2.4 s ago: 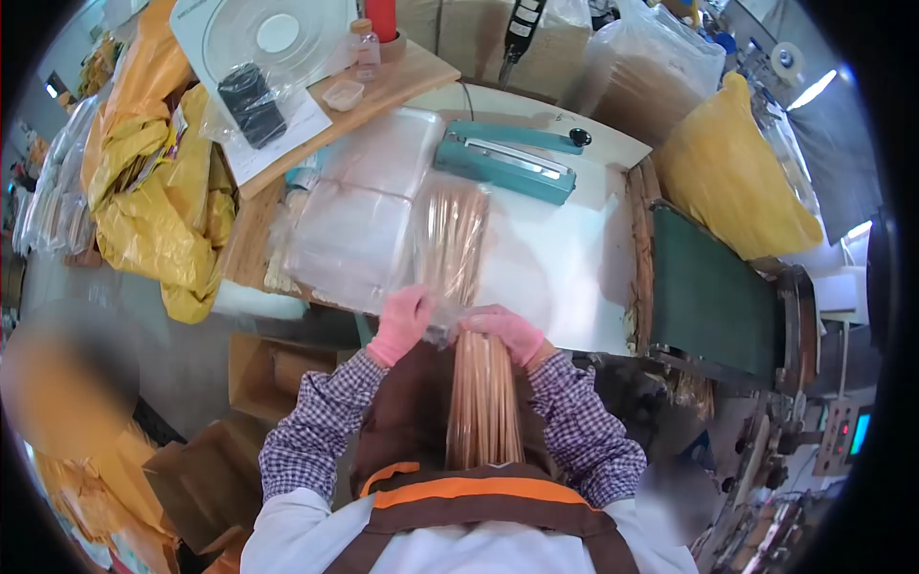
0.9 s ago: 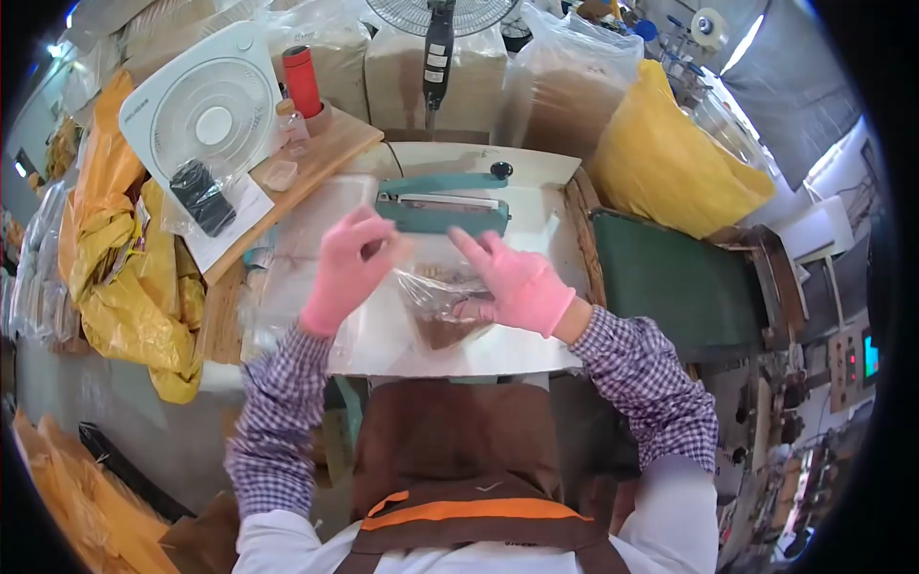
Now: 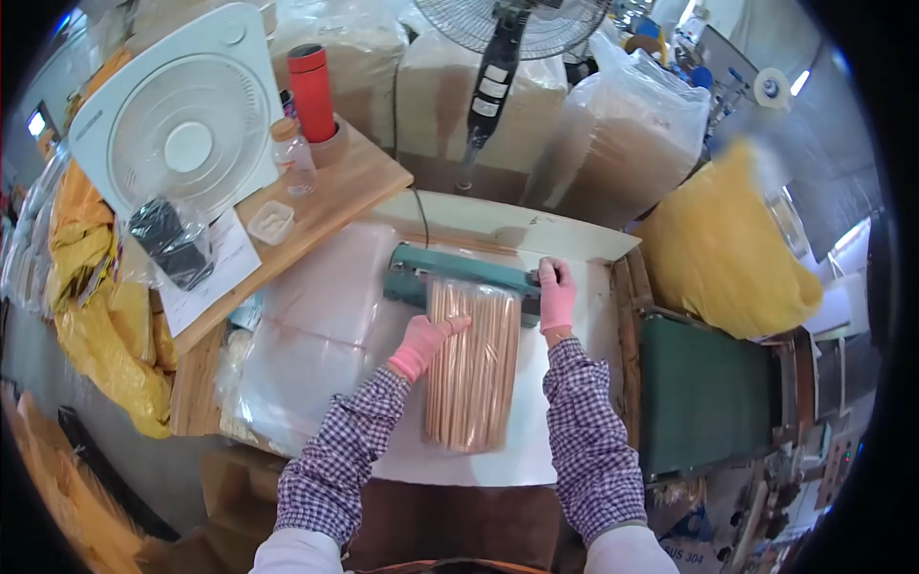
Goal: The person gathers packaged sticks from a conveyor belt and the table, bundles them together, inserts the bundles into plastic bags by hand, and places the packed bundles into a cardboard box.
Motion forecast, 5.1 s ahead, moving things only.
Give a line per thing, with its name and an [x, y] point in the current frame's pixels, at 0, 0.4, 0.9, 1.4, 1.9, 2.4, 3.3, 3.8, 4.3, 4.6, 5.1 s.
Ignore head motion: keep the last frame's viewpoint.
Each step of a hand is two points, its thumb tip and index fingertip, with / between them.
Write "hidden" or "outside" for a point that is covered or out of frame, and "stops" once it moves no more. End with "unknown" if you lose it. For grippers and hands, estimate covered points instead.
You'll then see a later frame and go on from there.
clear plastic bag of sticks: [472, 364] [470, 363] [321, 510] [293, 471] hidden hidden hidden hidden hidden hidden hidden
teal heat sealer lever: [471, 268] [470, 266] [495, 281] stops
large yellow sack: [725, 251] [725, 251] [725, 251] [725, 251] [725, 251] [725, 251] [712, 233] [750, 261] [723, 259] [724, 227] [753, 261]
left hand: [466, 318]/[459, 322] [452, 402]/[456, 376] [278, 554]/[289, 541] [305, 482]/[298, 479] [278, 458]/[272, 457] [597, 388]/[601, 375] [670, 171]/[667, 177] [729, 193]/[724, 195] [688, 193]/[690, 195] [693, 175]/[686, 169] [752, 175]/[750, 176]
right hand: [544, 260]/[539, 261] [545, 269]/[544, 261] [547, 467]/[534, 456] [511, 502]/[497, 500] [539, 539]/[529, 534] [790, 393]/[783, 392] [784, 228]/[781, 231] [809, 268]/[809, 265] [779, 295]/[777, 294] [795, 258]/[792, 261] [802, 321]/[800, 317]

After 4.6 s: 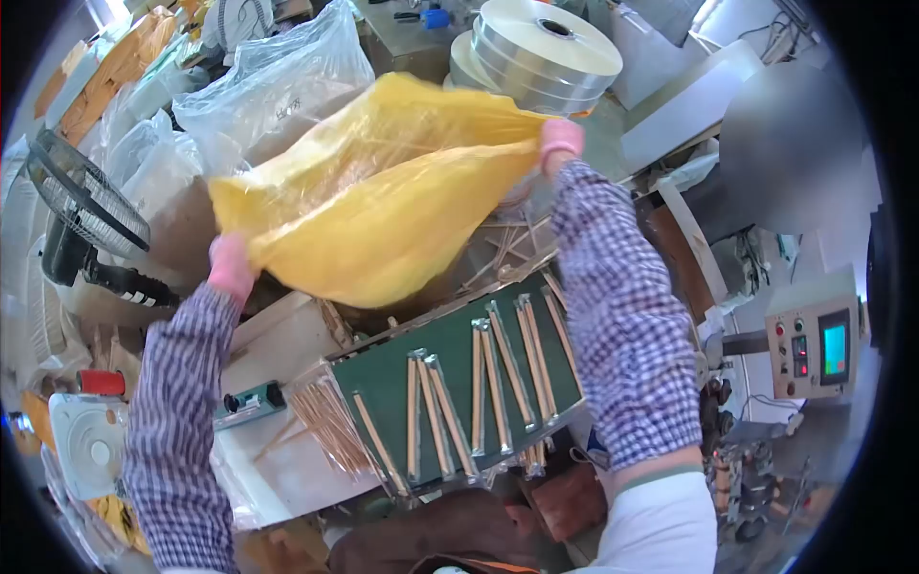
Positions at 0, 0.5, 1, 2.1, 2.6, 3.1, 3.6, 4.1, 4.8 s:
large yellow sack: [381, 194] [466, 188] [458, 210] [448, 189] stops
wrapped pair of sticks: hidden hidden hidden [284, 396] [184, 474] outside hidden hidden hidden
bundle of wrapped sticks: [330, 426] [330, 426] [330, 426] [330, 426] [330, 426] [330, 426] [330, 426] [335, 427] [286, 466]
left hand: [254, 237]/[253, 228] [337, 134]/[347, 127] [307, 179]/[319, 179] [298, 456]/[287, 441] [249, 501]/[227, 486] [263, 560]/[255, 555] [284, 499]/[285, 493] [325, 446]/[320, 435] [272, 473]/[259, 463]
right hand: [545, 132]/[545, 136] [615, 201]/[612, 194] [608, 219]/[604, 218] [302, 387]/[295, 372] [202, 476]/[197, 466] outside [440, 330]/[411, 307] [323, 452]/[353, 425] [266, 467]/[281, 443]

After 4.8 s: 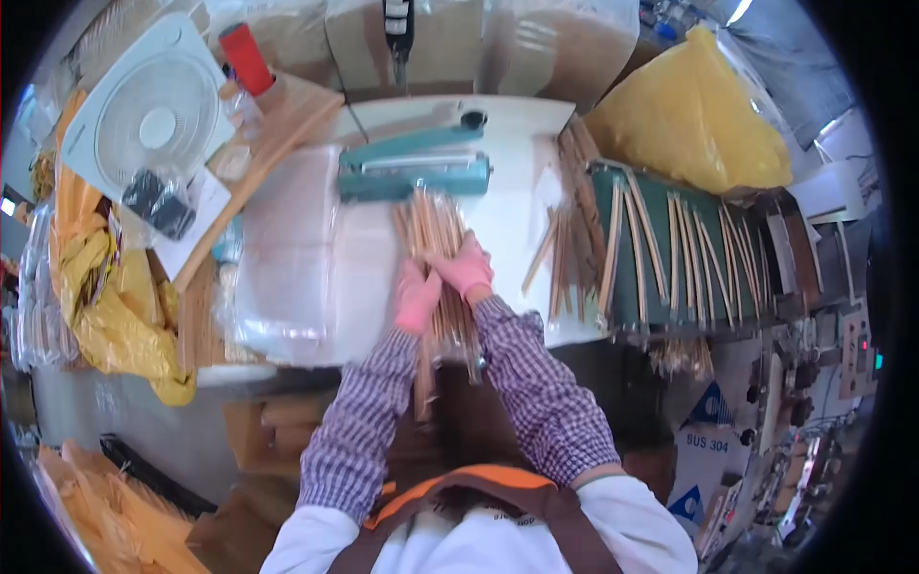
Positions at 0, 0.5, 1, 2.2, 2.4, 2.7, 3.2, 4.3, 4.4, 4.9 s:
bundle of wrapped sticks: [441, 280] [449, 390] [427, 272] [430, 418] [458, 419] [448, 425] [451, 426] [482, 428] [479, 427] [462, 424]
clear plastic bag: hidden hidden hidden [304, 304] [342, 309] [339, 307] [350, 313] [364, 310] stops
left hand: [434, 268]/[409, 256] [459, 403]/[431, 359] [433, 323]/[429, 264] [364, 339]/[367, 342] [312, 313]/[324, 319] [395, 340]/[395, 338] [410, 357]/[401, 350] [424, 361]/[417, 342] [428, 361]/[419, 342] [416, 346]/[415, 342]
right hand: [439, 251]/[473, 236] [447, 386]/[445, 355] [404, 320]/[420, 233] [387, 357]/[387, 358] [425, 349]/[423, 349] [408, 358]/[403, 354] [412, 361]/[402, 353] [473, 360]/[464, 358] [469, 358]/[461, 357] [435, 355]/[427, 348]

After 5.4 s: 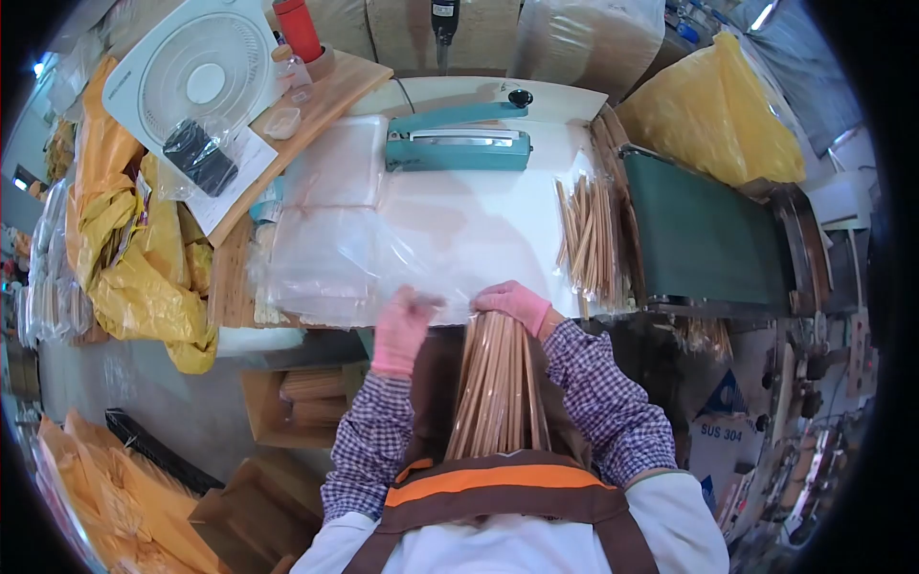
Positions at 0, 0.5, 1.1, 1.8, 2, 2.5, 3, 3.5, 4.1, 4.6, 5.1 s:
bundle of wrapped sticks: [498, 382] [496, 397] [450, 220] [418, 233] [418, 233] [418, 233] [418, 233] [418, 233] [424, 233] hidden hidden
clear plastic bag: [395, 270] [448, 304] [459, 200] [419, 236] [419, 236] [419, 236] [419, 236] [419, 236] [423, 233] [468, 352] [470, 277]
bundle of wrapped sticks: [592, 241] [592, 241] [592, 241] [515, 281] [511, 289] [500, 281] [494, 344] [486, 248] [479, 371] [488, 356] hidden
wrapped pair of sticks: hidden hidden hidden hidden [723, 341] [584, 272] hidden hidden hidden hidden hidden
left hand: [425, 297]/[428, 297] [495, 351]/[496, 344] [493, 230]/[500, 215] [523, 271]/[486, 234] [524, 277]/[484, 241] [522, 268]/[476, 244] [516, 383]/[494, 347] [512, 291]/[520, 244] [431, 279]/[432, 271] [509, 411]/[514, 403] [477, 217]/[479, 199]
right hand: [479, 304]/[473, 307] [477, 317]/[450, 303] [547, 297]/[530, 275] [690, 348]/[691, 352] [733, 341]/[731, 346] [609, 318]/[609, 309] [489, 355]/[498, 332] [481, 267]/[517, 186] [447, 307]/[440, 309] [499, 426]/[504, 389] [472, 320]/[456, 243]

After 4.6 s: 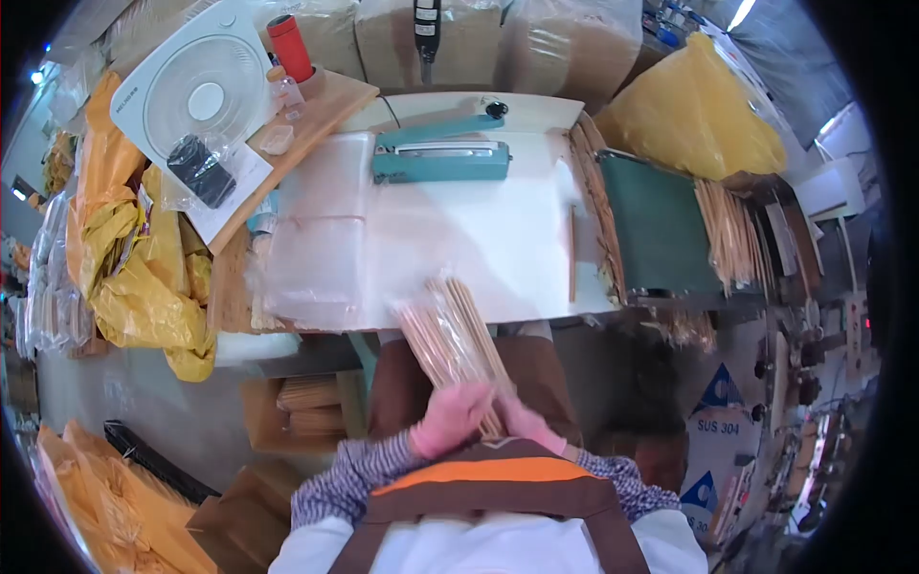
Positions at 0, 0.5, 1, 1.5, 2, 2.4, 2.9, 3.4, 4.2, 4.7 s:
teal heat sealer lever: [438, 131] [438, 131] [438, 131] [418, 106] [436, 142] [452, 124] stops
clear plastic bag: [452, 349] [447, 272] [402, 253] [467, 207] [450, 215] [457, 232] [299, 422] [316, 387] [305, 394] hidden
left hand: [490, 400]/[495, 392] [439, 209]/[441, 194] [406, 249]/[399, 225] [447, 162]/[451, 167] [428, 223]/[432, 225] [433, 251]/[440, 240] [293, 421]/[299, 423] [318, 396]/[315, 412] [312, 380]/[304, 392] [320, 377]/[320, 377]
right hand: [483, 418]/[487, 382] [442, 302]/[425, 234] [411, 218]/[385, 207] [456, 66]/[457, 65] [492, 137]/[491, 132] [474, 194]/[483, 180] [330, 372]/[327, 378] [331, 352]/[332, 370] [346, 343]/[335, 361] [337, 360]/[335, 369]

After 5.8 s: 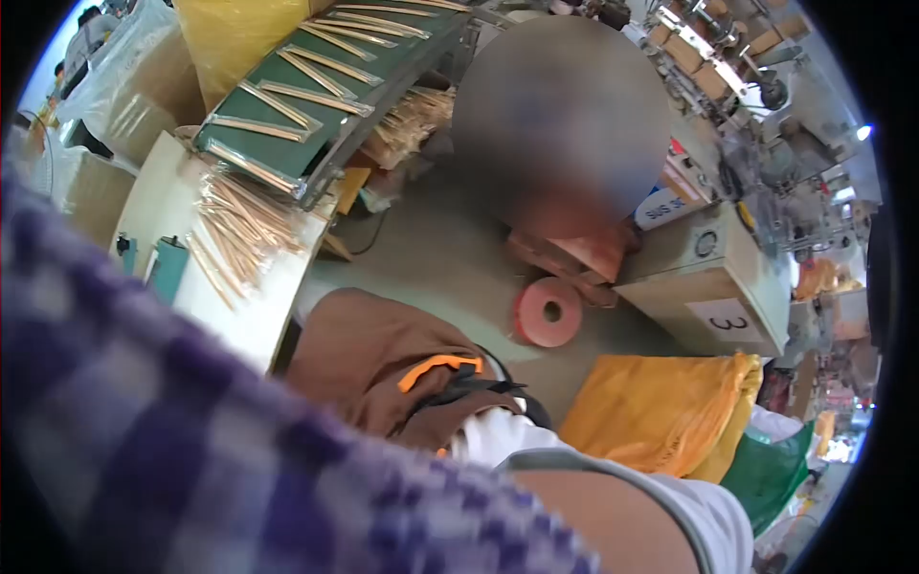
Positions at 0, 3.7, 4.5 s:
bundle of wrapped sticks: [244, 230] [238, 219] [250, 346]
left hand: outside/[460, 564] outside [202, 346]/[186, 360]
right hand: [83, 395]/[72, 381] [212, 268]/[205, 244] [207, 342]/[209, 305]

